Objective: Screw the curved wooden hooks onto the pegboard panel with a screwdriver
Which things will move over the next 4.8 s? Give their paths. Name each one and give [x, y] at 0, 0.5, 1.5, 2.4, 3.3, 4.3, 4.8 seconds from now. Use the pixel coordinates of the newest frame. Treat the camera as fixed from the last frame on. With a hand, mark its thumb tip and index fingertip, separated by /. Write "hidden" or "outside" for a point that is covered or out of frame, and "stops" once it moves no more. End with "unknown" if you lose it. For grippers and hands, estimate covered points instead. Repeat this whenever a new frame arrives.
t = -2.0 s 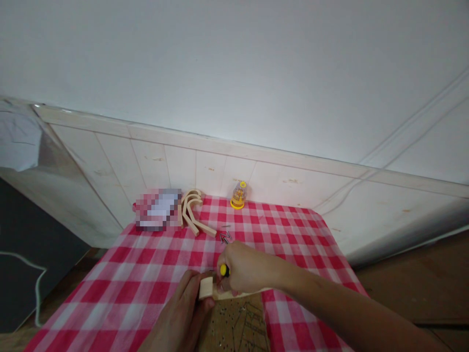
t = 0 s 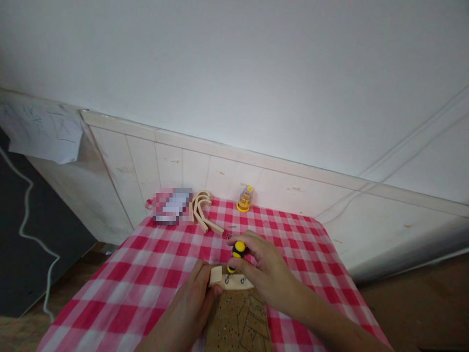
left hand: [216, 283]/[222, 279] [220, 280]/[222, 274] [222, 276]/[233, 257] [230, 276]/[227, 272] [231, 279]/[227, 278] stops
right hand: [230, 258]/[227, 254] [230, 259]/[223, 243] [232, 254]/[228, 242] [240, 263]/[238, 236] [238, 260]/[239, 235] [238, 260]/[240, 238] [236, 261]/[239, 241]

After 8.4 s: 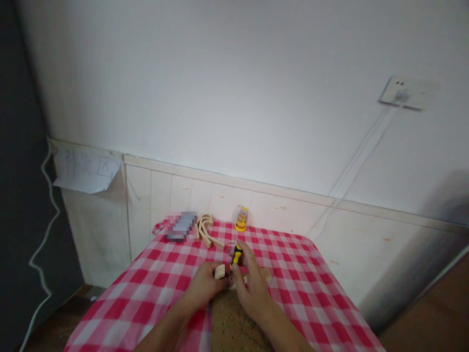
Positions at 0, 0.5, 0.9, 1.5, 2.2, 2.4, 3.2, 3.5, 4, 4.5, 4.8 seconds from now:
curved wooden hook: [232, 284] [233, 283] [231, 282] [232, 283] [232, 283] [232, 283] [233, 284] [233, 285] [232, 285] [232, 285] [222, 274]

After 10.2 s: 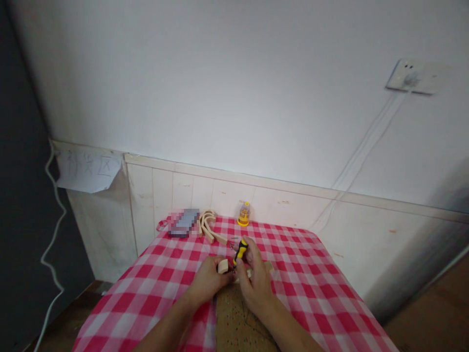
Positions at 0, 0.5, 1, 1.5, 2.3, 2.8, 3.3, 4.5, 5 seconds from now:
curved wooden hook: [224, 268] [235, 278] [235, 278] [235, 277] [225, 268] [225, 269] [225, 268] [237, 277] [236, 278]

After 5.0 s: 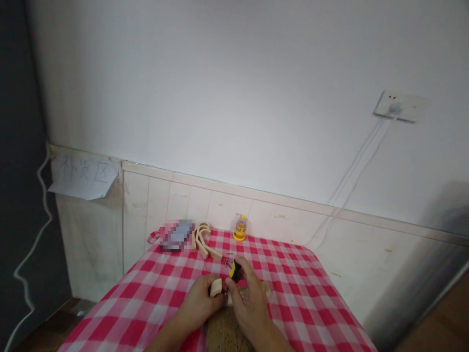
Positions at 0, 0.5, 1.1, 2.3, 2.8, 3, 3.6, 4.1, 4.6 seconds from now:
yellow and black screwdriver: [234, 272] [234, 270] [259, 248] [240, 261] [224, 254] [219, 252] [222, 262] stops
left hand: [224, 296]/[222, 295] [224, 296]/[220, 295] [224, 266]/[228, 258] [238, 282]/[235, 280] [230, 265]/[230, 262] [227, 262]/[227, 258] [226, 267]/[225, 271] stops
right hand: [232, 278]/[234, 256] [233, 277]/[234, 256] [256, 247]/[264, 227] [238, 270]/[239, 246] [265, 255]/[261, 250] [262, 261]/[258, 255] [263, 261]/[256, 267] [248, 296]/[244, 276] [243, 302]/[239, 291]

